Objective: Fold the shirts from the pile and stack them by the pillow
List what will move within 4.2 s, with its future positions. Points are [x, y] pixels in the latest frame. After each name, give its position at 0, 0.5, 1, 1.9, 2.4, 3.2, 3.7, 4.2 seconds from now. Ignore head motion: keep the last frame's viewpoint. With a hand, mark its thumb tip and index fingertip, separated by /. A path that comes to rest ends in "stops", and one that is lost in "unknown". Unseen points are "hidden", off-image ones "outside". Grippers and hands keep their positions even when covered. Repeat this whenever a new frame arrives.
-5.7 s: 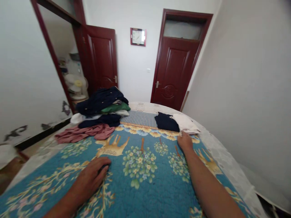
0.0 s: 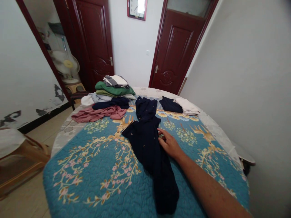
navy shirt with gold dots: [150, 145] [149, 143] [149, 143] [149, 129] [148, 131] [151, 127] [127, 121] [132, 121]
right hand: [160, 139]/[156, 130] [160, 140]/[156, 134] [159, 139]/[156, 135] [185, 125]/[183, 124] [191, 125]/[190, 122] [184, 125]/[182, 124] [173, 130]/[172, 122] [160, 133]/[161, 121]

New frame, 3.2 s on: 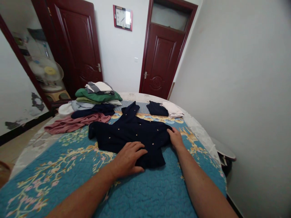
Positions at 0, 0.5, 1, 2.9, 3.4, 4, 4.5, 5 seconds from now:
navy shirt with gold dots: [134, 133] [109, 130] [114, 129] [129, 133] [121, 127] [120, 125] [118, 125] [118, 126]
left hand: [140, 166]/[146, 152] [66, 128]/[76, 121] [90, 122]/[77, 119] [101, 137]/[98, 137] [75, 129]/[74, 127] [103, 133]/[101, 134] [81, 126]/[78, 119] [78, 133]/[75, 124]
right hand: [168, 129]/[166, 128] [157, 135]/[156, 127] [144, 139]/[146, 127] [166, 134]/[165, 130] [168, 112]/[170, 106] [142, 133]/[142, 128] [143, 129]/[141, 128] [140, 136]/[137, 131]

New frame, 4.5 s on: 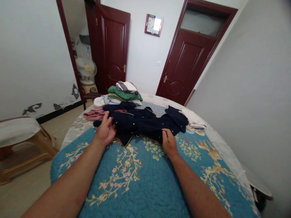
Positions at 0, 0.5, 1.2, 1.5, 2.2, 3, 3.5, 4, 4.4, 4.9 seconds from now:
left hand: [113, 118]/[111, 111] [109, 123]/[108, 115] [103, 123]/[101, 114] [103, 122]/[103, 112] [130, 131]/[132, 121] [138, 134]/[143, 130] [135, 130]/[139, 127] [136, 130]/[136, 129] [136, 131]/[136, 130] [137, 132]/[137, 131]
right hand: [164, 132]/[162, 131] [160, 138]/[157, 133] [155, 138]/[158, 131] [145, 139]/[146, 135] [156, 136]/[151, 134] [176, 134]/[174, 130] [188, 121]/[187, 112] [184, 139]/[181, 142] [179, 140]/[179, 143] [182, 138]/[181, 139]

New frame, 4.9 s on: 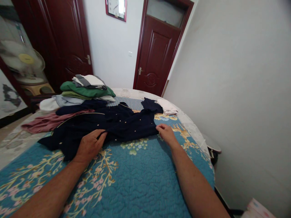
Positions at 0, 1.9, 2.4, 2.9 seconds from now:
navy shirt with gold dots: [107, 124] [130, 132] [132, 132] [129, 132]
left hand: [107, 133]/[108, 132] [73, 141]/[73, 140] [81, 145]/[80, 133] [59, 134]/[61, 136]

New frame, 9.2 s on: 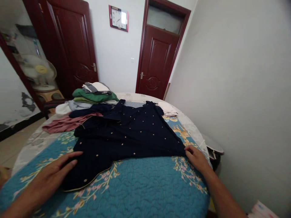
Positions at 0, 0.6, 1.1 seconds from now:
left hand: [84, 161]/[85, 152] [79, 175]/[82, 167] unknown
right hand: [187, 152]/[184, 151] [188, 149]/[187, 148] [157, 139]/[155, 139]

